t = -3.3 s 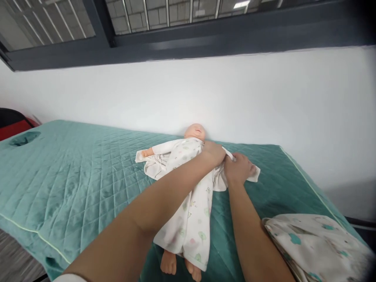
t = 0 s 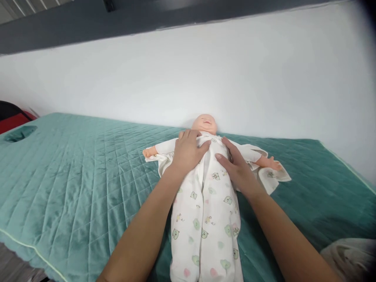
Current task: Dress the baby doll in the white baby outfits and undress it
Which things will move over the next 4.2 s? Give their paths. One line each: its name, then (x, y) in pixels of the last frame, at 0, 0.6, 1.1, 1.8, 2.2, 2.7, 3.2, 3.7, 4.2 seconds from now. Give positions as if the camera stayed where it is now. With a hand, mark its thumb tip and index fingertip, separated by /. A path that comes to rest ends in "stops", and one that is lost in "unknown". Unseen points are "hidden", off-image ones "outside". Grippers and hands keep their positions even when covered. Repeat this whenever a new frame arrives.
white pants with green and pink print: (206, 211) (206, 211) (205, 214) (205, 230) (202, 233) (200, 236) (203, 244) (203, 256) (202, 271)
left hand: (207, 141)/(202, 138) (205, 140)/(201, 140) (214, 144)/(203, 150) (204, 143)/(198, 155) (194, 145)/(190, 155) (188, 146)/(188, 160) (181, 180)/(173, 199) (178, 198)/(173, 215) (178, 196)/(174, 212)
right hand: (216, 153)/(222, 139) (215, 156)/(222, 138) (215, 159)/(216, 143) (218, 166)/(229, 173) (242, 186)/(243, 200) (218, 195)/(223, 201) (219, 197)/(223, 198) (226, 205)/(237, 214) (214, 237)/(234, 256)

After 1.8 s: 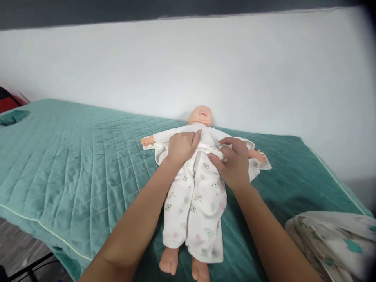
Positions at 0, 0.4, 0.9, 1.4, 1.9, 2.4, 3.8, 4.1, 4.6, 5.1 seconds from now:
white pants with green and pink print: (195, 200) (195, 198) (194, 199) (195, 206) (193, 208) (193, 215) (193, 198) (195, 201) stops
left hand: (199, 132)/(193, 144) (190, 135)/(186, 145) (185, 135)/(184, 148) (177, 162)/(169, 179) (174, 177)/(169, 192) (173, 177)/(169, 190) (182, 166)/(173, 180) (182, 187)/(171, 203) (183, 188)/(183, 190) (174, 199)/(169, 215)
right hand: (210, 152)/(219, 159) (229, 168)/(229, 181) (209, 176)/(212, 182) (209, 180)/(213, 181) (214, 185)/(223, 192) (203, 208)/(218, 223) (202, 180)/(214, 186) (213, 185)/(214, 184) (207, 211)/(209, 217) (209, 210)/(210, 211)

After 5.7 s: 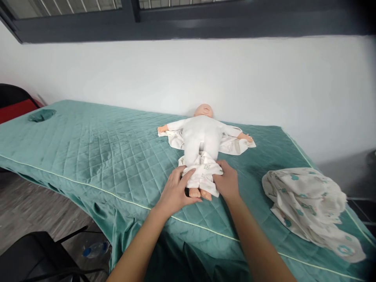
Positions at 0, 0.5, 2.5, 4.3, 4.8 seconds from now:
baby doll: (203, 135) (203, 135) hidden (142, 119) (135, 123)
white pants with green and pink print: (201, 174) (199, 177) hidden (175, 169) (175, 169)
left hand: (200, 201)/(195, 169) (197, 193)/(192, 170) unknown
right hand: (214, 172)/(213, 168) (200, 197)/(205, 184) unknown

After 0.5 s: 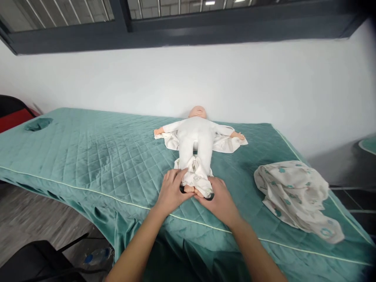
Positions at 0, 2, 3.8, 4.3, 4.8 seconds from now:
baby doll: (196, 135) hidden (138, 123) (131, 127) (131, 127)
white pants with green and pink print: (196, 175) hidden (173, 168) (173, 168) (167, 174)
white baby shirt: (224, 143) (224, 143) (224, 143) (224, 143) (213, 141)

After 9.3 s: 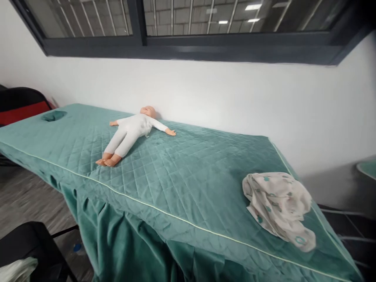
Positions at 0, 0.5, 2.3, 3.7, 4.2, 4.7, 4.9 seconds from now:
white shirt with teal print: (277, 198) (277, 198) (190, 169) (193, 169) stops
white pants with teal print: (297, 233) (297, 233) (223, 165) hidden (280, 192) (276, 196) (292, 206)

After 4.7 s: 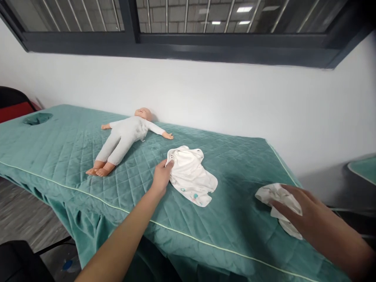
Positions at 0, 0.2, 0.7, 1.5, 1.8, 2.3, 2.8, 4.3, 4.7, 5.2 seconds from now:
white shirt with teal print: (191, 174) (194, 175) (209, 199) (220, 160) (218, 180) (203, 187) (202, 182) (201, 163) (201, 162) (201, 160)
white pants with teal print: (281, 204) (292, 212) stops
left hand: (177, 160)/(178, 162) (196, 154)/(194, 161) (208, 129)/(211, 132) (169, 131)/(177, 123) (179, 143)/(168, 142) (195, 166)/(192, 161) (191, 159)/(184, 153) (194, 143)/(186, 142) (196, 148)/(189, 142) (192, 159)/(193, 154)
right hand: (275, 203)/(273, 191) (237, 179)/(234, 157) (222, 154)/(231, 156) (287, 153)/(271, 150) (275, 155)/(264, 153) (202, 170)/(203, 161) (210, 164)/(225, 157) (209, 146)/(218, 146) (208, 148)/(216, 146) (198, 159)/(205, 153)

